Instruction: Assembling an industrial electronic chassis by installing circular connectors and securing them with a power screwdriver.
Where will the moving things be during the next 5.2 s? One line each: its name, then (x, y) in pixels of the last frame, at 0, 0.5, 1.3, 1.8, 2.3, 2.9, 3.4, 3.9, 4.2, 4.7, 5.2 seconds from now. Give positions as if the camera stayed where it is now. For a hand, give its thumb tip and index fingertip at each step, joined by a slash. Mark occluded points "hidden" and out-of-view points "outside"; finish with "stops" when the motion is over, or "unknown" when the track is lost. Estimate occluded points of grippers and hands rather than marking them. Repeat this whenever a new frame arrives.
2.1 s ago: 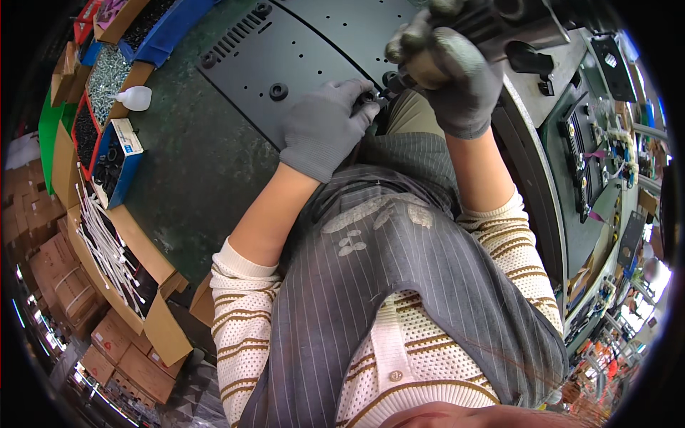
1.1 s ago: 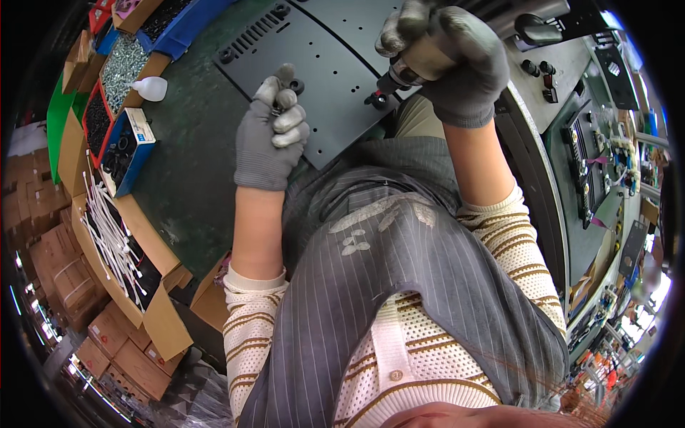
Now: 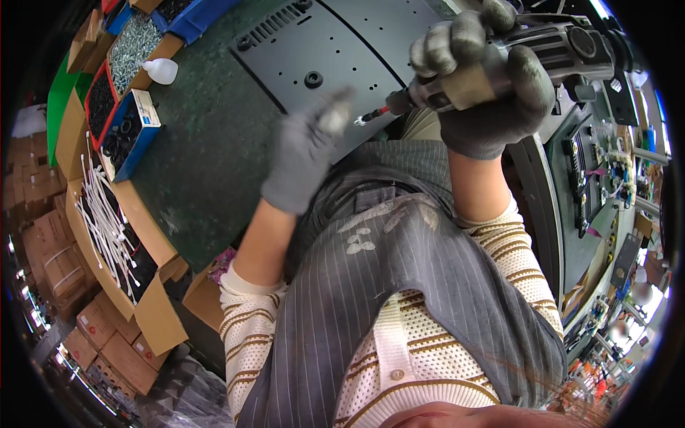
pneumatic screwdriver with orange hose: (503, 70) (459, 87) (370, 47) (355, 103) (317, 83) (325, 77) (313, 82) (307, 81) (316, 83) (390, 153) (419, 168)
small silver screw: (359, 122) (346, 151) hidden hidden hidden hidden hidden hidden hidden hidden hidden
black screw: hidden hidden hidden hidden hidden hidden hidden hidden (113, 84) (290, 99) (326, 102)
left hand: (346, 103)/(351, 98) (334, 150)/(320, 126) (350, 146)/(333, 136) (291, 104)/(275, 69) (261, 76)/(264, 40) (118, 27)/(127, 19) (104, 110)/(96, 111) (79, 123)/(86, 118) (106, 95)/(111, 78) (269, 101)/(294, 85) (309, 90)/(334, 87)
right hand: (548, 67)/(510, 8) (421, 99)/(413, 44) (320, 129)/(308, 85) (348, 79)/(323, 63) (323, 103)/(309, 88) (331, 99)/(318, 84) (324, 106)/(311, 90) (322, 107)/(310, 94) (323, 106)/(311, 93) (406, 205)/(388, 154) (433, 215)/(405, 164)

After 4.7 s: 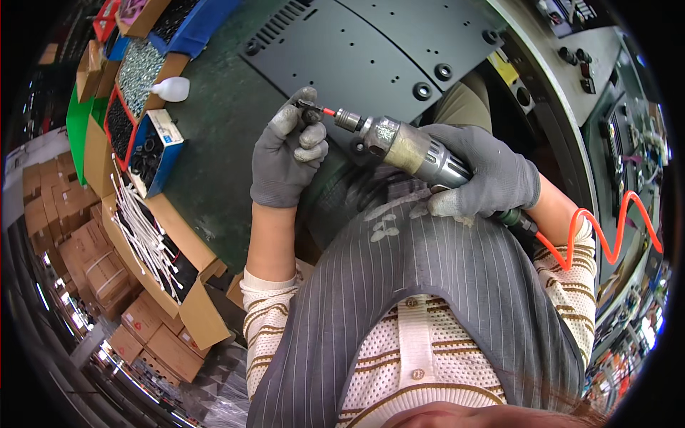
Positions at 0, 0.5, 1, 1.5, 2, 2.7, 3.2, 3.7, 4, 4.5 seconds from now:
pneumatic screwdriver with orange hose: (417, 155) (470, 169) (510, 169) (507, 162) (508, 158) (471, 190) (440, 195) (461, 189) (475, 159) (549, 170)
black L-shaped chassis panel: (337, 66) (337, 66) (337, 66) (337, 66) (337, 66) (337, 66) (337, 66) (337, 66) (321, 78) (339, 74)
black screw: (308, 105) (346, 104) (445, 95) (447, 95) (443, 91) (356, 117) (336, 121) (347, 110) (376, 72) (438, 43)
left hand: (286, 110)/(310, 90) (325, 95)/(352, 86) (275, 107)/(277, 73) (280, 91)/(297, 69) (274, 83)/(294, 65) (321, 99)/(346, 99) (319, 101)/(345, 111) (322, 169)/(334, 165) (366, 160)/(355, 158) (340, 133)/(302, 128)
right hand: (435, 212)/(416, 154) (464, 219)/(436, 162) (499, 213)/(490, 161) (493, 198)/(487, 153) (490, 191)/(486, 141) (457, 230)/(437, 171) (441, 235)/(419, 174) (452, 228)/(428, 179) (458, 201)/(436, 150) (520, 205)/(487, 137)

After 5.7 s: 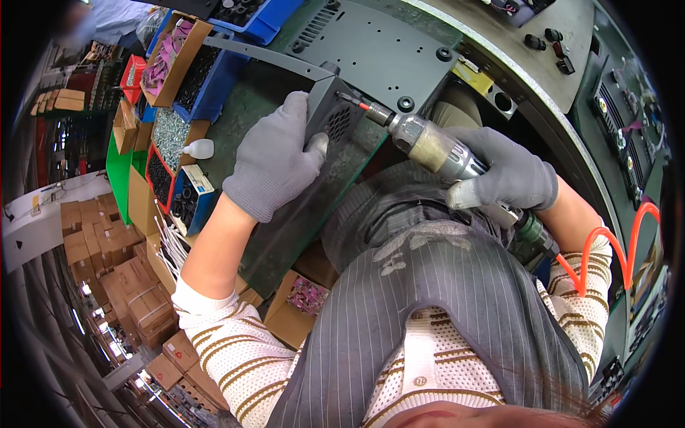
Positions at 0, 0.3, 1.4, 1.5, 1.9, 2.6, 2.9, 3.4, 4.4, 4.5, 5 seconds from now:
pneumatic screwdriver with orange hose: (444, 155) (456, 153) (527, 91) stops
black L-shaped chassis panel: (326, 107) (323, 103) (305, 124) (309, 123) (297, 150) (294, 136) (283, 134) (302, 140) stops
black L-shaped chassis panel: (380, 56) (380, 56) (380, 56) (380, 56) (391, 63) (377, 51) (346, 51) (386, 27) (386, 27) (386, 27) (394, 53)
red rocker switch: hidden hidden hidden hidden hidden hidden hidden hidden (474, 12) (468, 4) outside
left hand: (321, 136)/(306, 108) (322, 134)/(310, 98) (260, 226)/(249, 206) (297, 239)/(286, 214) (205, 243)/(204, 232) (330, 196)/(321, 187) (343, 183)/(334, 176) (342, 212)/(342, 205) outside outside (432, 15)/outside
right hand: (452, 204)/(434, 158) (464, 205)/(450, 160) (494, 140)/(476, 145) (450, 143)/(438, 136) (402, 189)/(380, 183) (459, 55)/(453, 37) (415, 36)/(407, 17) (585, 61)/(589, 50) (472, 31)/outside (467, 26)/outside (434, 13)/outside

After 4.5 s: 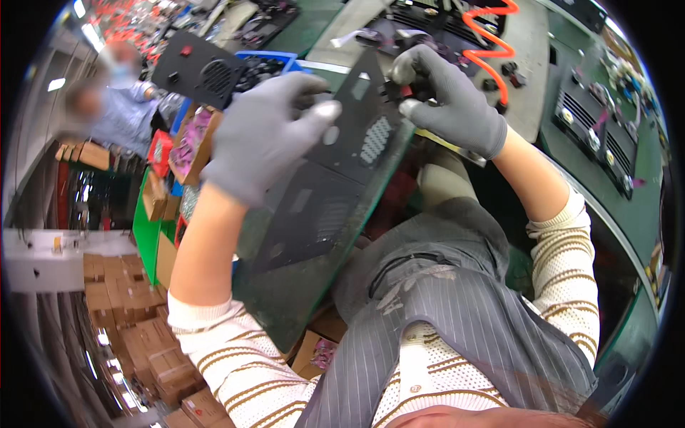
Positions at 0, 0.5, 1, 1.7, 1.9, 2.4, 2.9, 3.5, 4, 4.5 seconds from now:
black L-shaped chassis panel: (305, 214) (305, 214) (305, 214) (305, 214) (305, 214) (305, 214) (305, 214) (313, 201) (256, 191) (259, 194)
black L-shaped chassis panel: (353, 126) (367, 140) (371, 146) (378, 140) (378, 140) (352, 127) stops
red rocker switch: (401, 92) (389, 85) (379, 79) (371, 85) stops
red rocker switch: hidden hidden hidden hidden hidden (579, 131) (352, 191) (327, 198) stops
left hand: (332, 110)/(321, 91) (386, 104)/(347, 93) (374, 89)/(355, 83) (388, 90)/(355, 95) (389, 86)/(356, 94) (231, 130)/(246, 127) (266, 201)/(269, 191) (341, 227)/(288, 216) (327, 206)/(297, 206) (332, 202)/(304, 201)
right hand: (411, 107)/(404, 79) (390, 99)/(373, 82) (400, 72)/(378, 51) (510, 88)/(511, 69) (518, 90)/(517, 75) (564, 140)/(563, 99) (367, 209)/(343, 173) (330, 175)/(339, 199) (346, 185)/(347, 156) (348, 184)/(335, 147)

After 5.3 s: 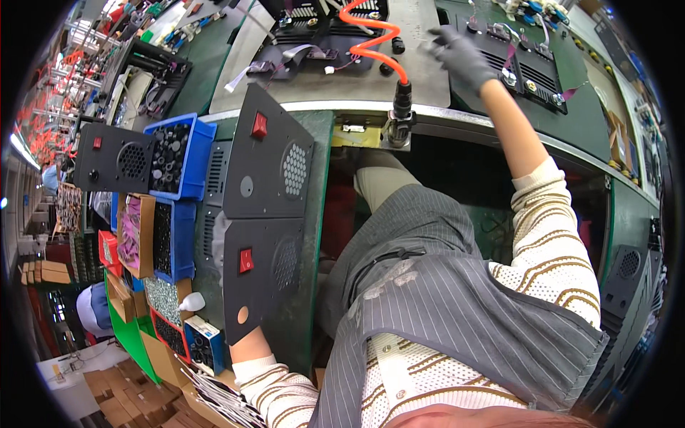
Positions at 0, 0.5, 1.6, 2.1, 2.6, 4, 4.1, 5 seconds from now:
black circular connector: hidden hidden (262, 152) (282, 162) (307, 131) (288, 160) (290, 156) (283, 165)
black plastic ring nut: hidden hidden hidden hidden hidden (268, 243) (269, 241) (273, 170)
right hand: (427, 47)/(429, 28) (385, 56)/(392, 47) (274, 171)/(241, 167) (292, 178)/(280, 139) (308, 148)/(294, 116) (289, 176)/(274, 142) (292, 174)/(278, 141) (284, 179)/(285, 150)

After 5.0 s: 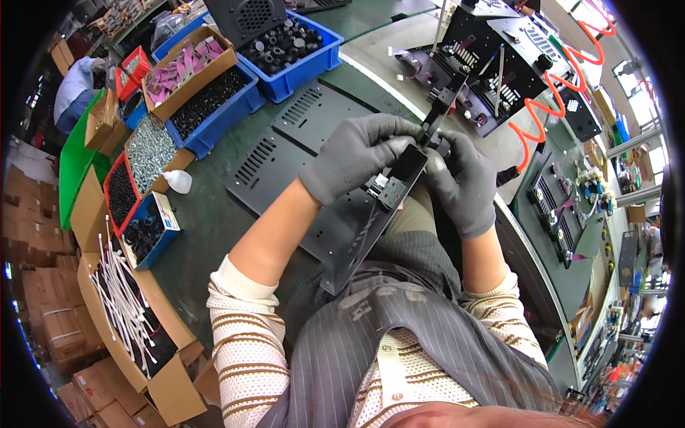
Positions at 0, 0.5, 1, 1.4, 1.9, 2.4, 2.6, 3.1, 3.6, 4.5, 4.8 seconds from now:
black L-shaped chassis panel: (332, 223) (332, 223) (332, 223) (332, 223) (332, 223) (332, 223) (332, 223) (332, 223) (332, 223) (322, 213) (340, 193)
black circular connector: (437, 144) (444, 147) (442, 147) (445, 151) (440, 146) (440, 146) (442, 158) (419, 141) (425, 136) (443, 151) (443, 151)
black circular connector: hidden hidden hidden hidden hidden hidden hidden hidden hidden (393, 243) (386, 221)
black plastic ring nut: (417, 139) (428, 138) (426, 140) (431, 144) (431, 143) (424, 137) hidden hidden hidden (431, 143) hidden
left hand: (418, 142)/(422, 134) (434, 136)/(432, 125) (429, 143)/(433, 124) (428, 140)/(433, 124) (424, 102)/(439, 103) (425, 125)/(419, 121) (420, 140)/(425, 122) (401, 126)/(401, 118) (402, 116)/(398, 112) (328, 278)/(325, 257) (357, 250)/(350, 234)
right hand: (433, 153)/(444, 137) (435, 153)/(444, 144) (437, 158)/(442, 135) (438, 152)/(445, 138) (437, 151)/(435, 140) (427, 156)/(448, 134) (433, 145)/(430, 152) (412, 156)/(434, 149) (414, 147)/(418, 137) (407, 267)/(410, 254) (389, 245)/(394, 225)

